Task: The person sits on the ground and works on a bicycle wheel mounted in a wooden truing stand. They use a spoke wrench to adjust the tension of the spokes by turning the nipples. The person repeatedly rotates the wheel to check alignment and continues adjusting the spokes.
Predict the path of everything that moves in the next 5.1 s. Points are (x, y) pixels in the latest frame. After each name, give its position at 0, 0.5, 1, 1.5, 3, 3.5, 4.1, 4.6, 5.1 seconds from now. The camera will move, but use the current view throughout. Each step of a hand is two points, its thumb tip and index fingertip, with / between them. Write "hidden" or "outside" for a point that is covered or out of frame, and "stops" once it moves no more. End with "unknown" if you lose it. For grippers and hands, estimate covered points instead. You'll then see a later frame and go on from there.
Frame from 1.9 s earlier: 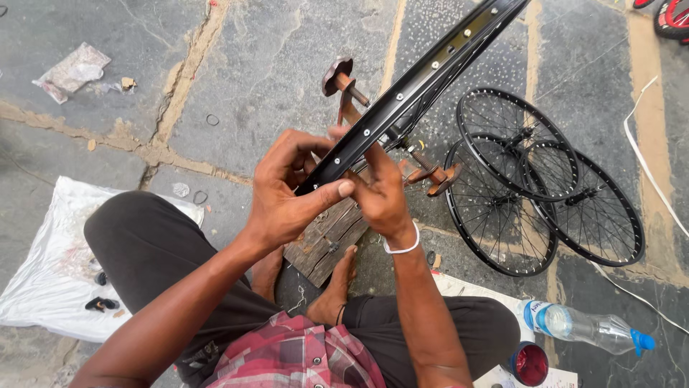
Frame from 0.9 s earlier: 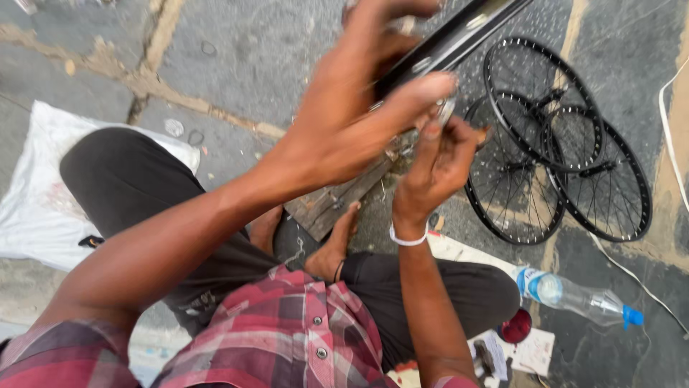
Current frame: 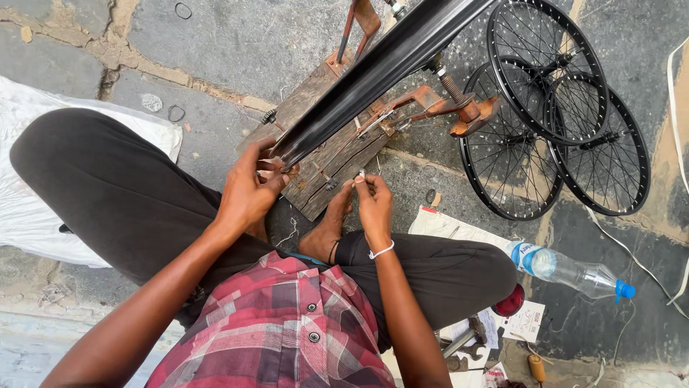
black spoked bicycle wheel: (393, 65) (394, 67) (394, 65) (422, 63) stops
rusty truing stand with wooden base: (323, 145) (323, 145) (323, 145) (306, 125) (398, 131) (394, 127) (413, 125) (392, 125) (405, 144)
left hand: (283, 177)/(273, 141) (289, 174)/(281, 147) (286, 168)/(277, 146) outside outside outside outside outside outside
right hand: (359, 178)/(358, 179) (369, 171)/(370, 175) (349, 174)/(353, 176) (478, 95)/(463, 111) (475, 115)/(463, 126) (482, 122)/(469, 134) (479, 113)/(468, 126) (472, 110)/(461, 121) (500, 100)/(482, 117)

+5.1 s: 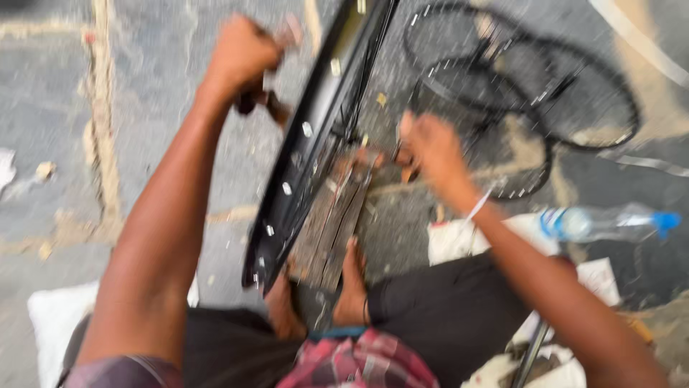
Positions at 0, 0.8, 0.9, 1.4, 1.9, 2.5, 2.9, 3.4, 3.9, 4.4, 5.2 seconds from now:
black spoked bicycle wheel: (321, 124) (321, 124) (321, 124) (321, 154) (333, 224) (345, 264) (382, 308) (323, 57) (230, 92) (93, 144) (93, 144)
black spoked bicycle wheel: (479, 56) (479, 56) (479, 56) (479, 56) (479, 56) (479, 56) (479, 56) (479, 56) (479, 56) (479, 56) (496, 106)
rusty truing stand with wooden base: (328, 210) (322, 217) (322, 217) (341, 249) (320, 292) (316, 235) stops
left hand: (282, 40)/(268, 59) outside/(262, 6) (218, 24)/(234, 37) (310, 279)/(291, 215) (304, 269)/(293, 218) (321, 232)/(311, 180) (373, 219)/(368, 129) (230, 219)/(210, 189) (269, 251)/(260, 235) (248, 271)/(237, 259) (251, 261)/(242, 254)
right hand: (416, 113)/(411, 131) (343, 239)/(369, 203) (394, 182)/(439, 150) (402, 186)/(442, 156) (360, 206)/(391, 171) (406, 235)/(409, 220) (476, 278)/(470, 257) (465, 242)/(458, 229) (415, 240)/(415, 229) (523, 178)/(523, 174) (525, 81)/(558, 90)

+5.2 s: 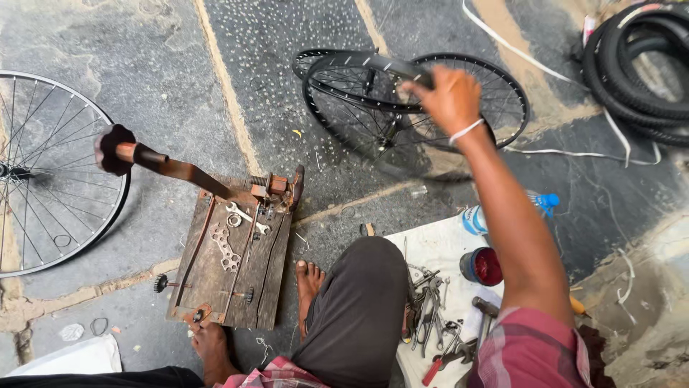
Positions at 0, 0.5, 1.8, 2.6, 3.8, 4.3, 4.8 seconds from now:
black spoked bicycle wheel: (393, 116) (360, 63) (222, 177) (197, 173) (187, 182) (195, 181) (199, 180)
left hand: (210, 310)/(200, 305) (258, 287)/(269, 248) (228, 199)/(233, 175) (221, 208)/(227, 184) stops
right hand: (400, 90)/(433, 91) (454, 61)/(490, 86) (384, 154)/(388, 152) (330, 192)/(338, 160) (307, 201)/(313, 155) (320, 204)/(309, 168) (306, 213)/(313, 170)

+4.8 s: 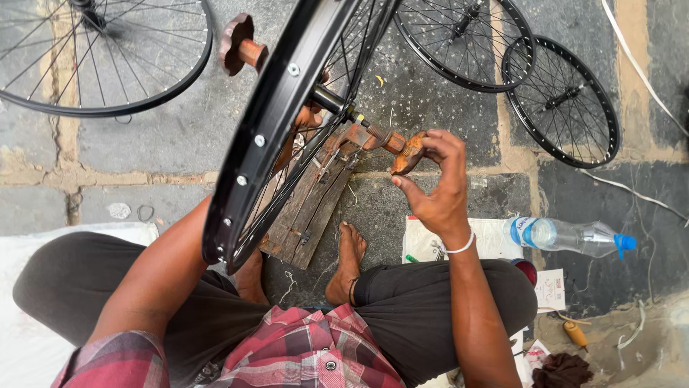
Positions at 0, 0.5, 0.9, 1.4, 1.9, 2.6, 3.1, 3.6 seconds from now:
left hand: (304, 137)/(319, 117) (304, 137)/(319, 118) (307, 137)/(321, 119) (304, 140)/(319, 123) (259, 6)/(252, 6) outside unknown
right hand: (390, 178)/(425, 140) (406, 175)/(402, 156) (412, 166)/(407, 158) (405, 169)/(397, 153) (394, 177)/(385, 170) (396, 146)/(407, 126) (388, 138)/(401, 128) (400, 122)/(408, 122)

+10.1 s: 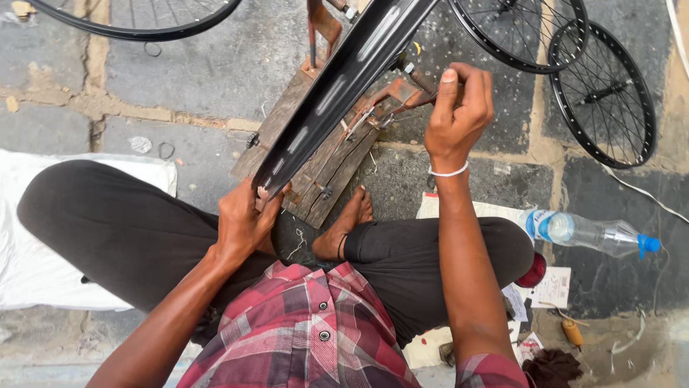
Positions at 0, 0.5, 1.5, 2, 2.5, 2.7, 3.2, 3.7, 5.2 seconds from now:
black spoked bicycle wheel: (350, 70) (370, 75) (352, 78) (386, 54) (375, 28) stops
flat multi-hole spanner: hidden hidden hidden hidden (292, 217) (289, 217) (286, 46) hidden (331, 49)
rusty truing stand with wooden base: (321, 156) (322, 153) (310, 143) (310, 143) (310, 143) (310, 143) (310, 143) (305, 141) (323, 155)
left hand: (280, 192)/(274, 178) (279, 199)/(269, 167) (280, 195)/(269, 169) (282, 196)/(283, 163) (293, 227)/(285, 221) (297, 224)/(297, 227) (269, 93)/(259, 60) outside (320, 74)/(302, 75)
right hand: (451, 71)/(451, 71) (463, 76)/(456, 73) (324, 187)/(328, 169) (316, 191)/(323, 181) (314, 235)/(310, 232) (303, 236)/(297, 234) (440, 180)/(440, 174) (451, 73)/(457, 73) (445, 70)/(448, 79)

